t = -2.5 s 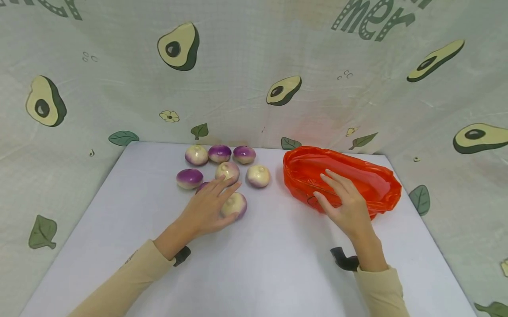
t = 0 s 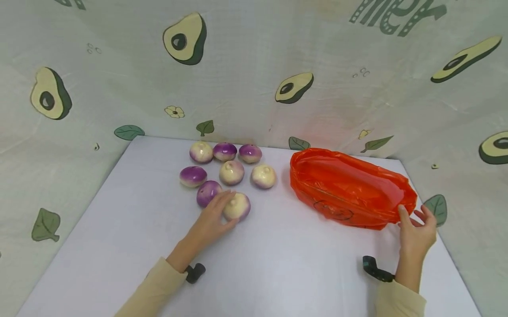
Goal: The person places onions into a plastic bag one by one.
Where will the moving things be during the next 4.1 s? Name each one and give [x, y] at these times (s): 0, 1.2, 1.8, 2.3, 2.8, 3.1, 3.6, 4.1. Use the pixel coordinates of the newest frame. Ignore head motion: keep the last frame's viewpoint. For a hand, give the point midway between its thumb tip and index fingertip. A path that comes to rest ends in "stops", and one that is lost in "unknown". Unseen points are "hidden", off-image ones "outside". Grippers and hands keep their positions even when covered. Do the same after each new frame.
red plastic bag: [351, 188] [350, 189] [349, 190] [345, 193] [345, 195] stops
cream and purple onion: [237, 207] [238, 206] [243, 211] [252, 220] [252, 216] [258, 205] [279, 184] [302, 176]
left hand: [236, 209] [239, 208] [245, 213] [254, 223] [253, 218] [259, 207] [280, 184] [305, 176]
right hand: [422, 209] [418, 212] [419, 214] [415, 215] [413, 216] stops

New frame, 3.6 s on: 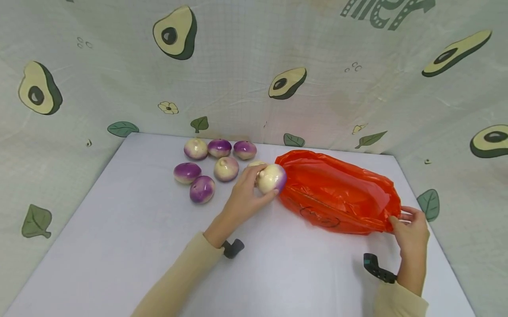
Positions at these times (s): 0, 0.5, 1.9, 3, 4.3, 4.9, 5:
cream and purple onion: [271, 180] [294, 172] [300, 190] stops
left hand: [273, 180] [297, 172] [304, 184] [270, 195] [193, 188] [197, 190] [200, 189]

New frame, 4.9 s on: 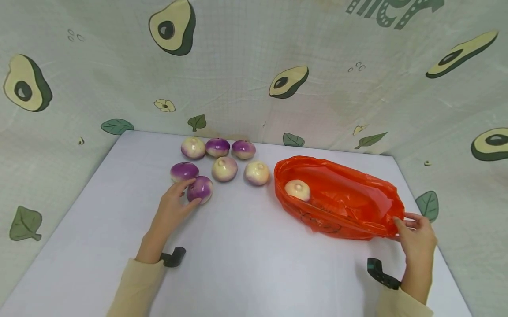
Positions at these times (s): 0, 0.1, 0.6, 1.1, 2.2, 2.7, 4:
purple and cream onion: [200, 190] [199, 189] [203, 186] [203, 183] [208, 180] [228, 173] [300, 181]
left hand: [195, 191] [197, 191] [202, 187] [202, 182] [208, 179] [229, 173] [302, 180]

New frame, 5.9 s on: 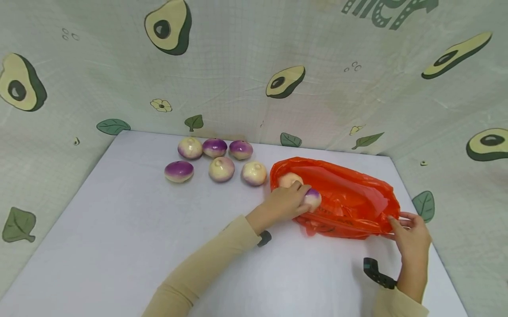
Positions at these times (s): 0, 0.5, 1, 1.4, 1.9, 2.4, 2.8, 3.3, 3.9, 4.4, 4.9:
purple and cream onion: [310, 200] [299, 195] stops
left hand: [313, 198] [302, 197] [302, 193] [297, 183] [265, 176] [234, 172] [205, 171] [183, 171] [180, 169] stops

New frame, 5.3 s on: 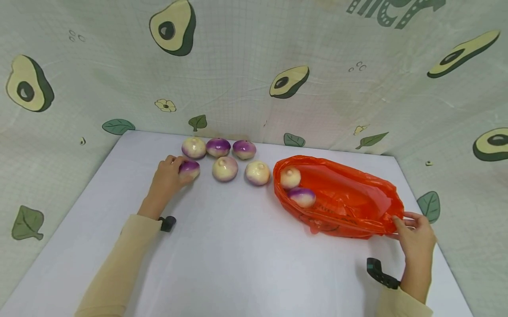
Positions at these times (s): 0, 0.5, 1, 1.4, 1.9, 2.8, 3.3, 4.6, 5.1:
purple and cream onion: [187, 171] [192, 176] [195, 182] [199, 186] [223, 181] [286, 177] [311, 181] stops
left hand: [187, 169] [191, 175] [194, 180] [200, 183] [224, 180] [286, 178] [315, 180] stops

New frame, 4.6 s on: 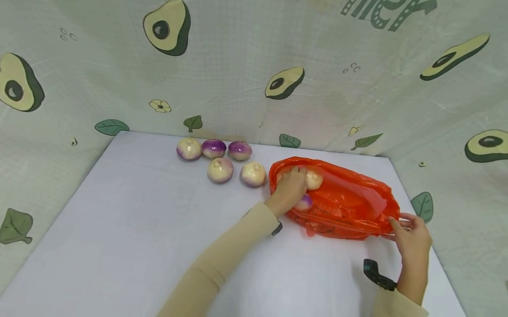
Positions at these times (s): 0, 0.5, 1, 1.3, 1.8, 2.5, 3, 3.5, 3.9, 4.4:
left hand: [306, 179] [309, 178] [306, 172] [294, 166] [263, 160] [227, 165] [217, 169] [219, 169] stops

